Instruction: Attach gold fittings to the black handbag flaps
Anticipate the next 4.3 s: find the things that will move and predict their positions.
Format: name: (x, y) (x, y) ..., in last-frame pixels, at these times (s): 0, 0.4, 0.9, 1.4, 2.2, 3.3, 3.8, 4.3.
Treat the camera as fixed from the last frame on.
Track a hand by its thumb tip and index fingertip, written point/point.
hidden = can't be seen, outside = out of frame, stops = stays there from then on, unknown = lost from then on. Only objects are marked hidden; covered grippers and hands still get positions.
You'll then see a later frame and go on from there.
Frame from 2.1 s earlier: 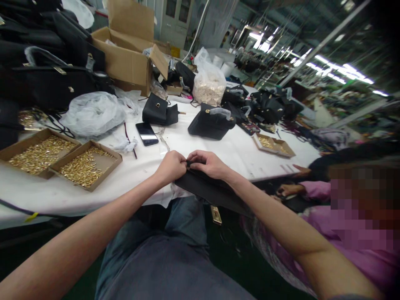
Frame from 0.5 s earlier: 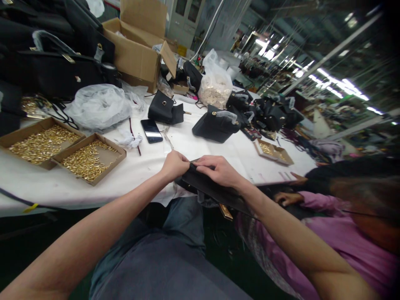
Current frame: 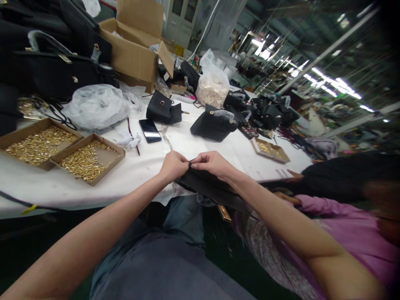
black handbag with gold clasp: (211, 187) (211, 187) (210, 187) (211, 194) (211, 199) (213, 196) stops

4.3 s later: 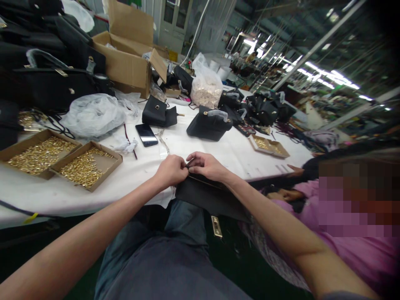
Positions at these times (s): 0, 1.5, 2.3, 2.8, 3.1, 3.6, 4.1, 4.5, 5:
black handbag with gold clasp: (211, 196) (191, 180) (199, 183) (204, 185) (207, 183) (207, 195) (207, 195) (205, 195) (202, 196)
small gold fitting: hidden hidden hidden (65, 126) (171, 139) hidden hidden hidden (186, 169)
right hand: (191, 172)/(188, 162) (73, 149)/(66, 151) (28, 154)/(31, 154) (57, 121)/(66, 121) (170, 134)/(172, 130) (196, 169)/(193, 171) (197, 169)/(195, 172) (192, 171)/(190, 172) (189, 170)/(188, 170)

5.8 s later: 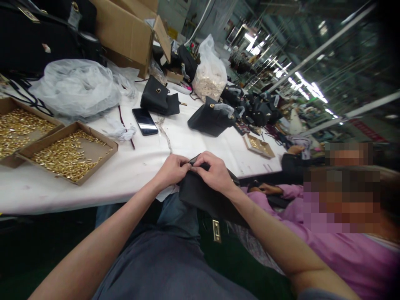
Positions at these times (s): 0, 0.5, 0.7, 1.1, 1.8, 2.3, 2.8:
black handbag with gold clasp: (209, 197) (208, 197) (209, 197) (212, 200) (215, 202) (217, 204) (216, 206)
left hand: (191, 166)/(184, 173) (192, 166)/(186, 174) (192, 166)/(190, 175) (191, 167)/(193, 174) (193, 167)/(194, 170) (197, 172)/(195, 169) (198, 172)/(196, 169)

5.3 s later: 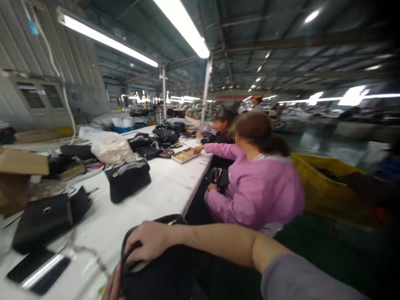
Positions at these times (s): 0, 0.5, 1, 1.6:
black handbag with gold clasp: (159, 267) (164, 281) (166, 280) (166, 258)
right hand: (125, 267)/(126, 259) (128, 267)/(123, 266) (130, 265)/(129, 265) (192, 215)/(181, 204)

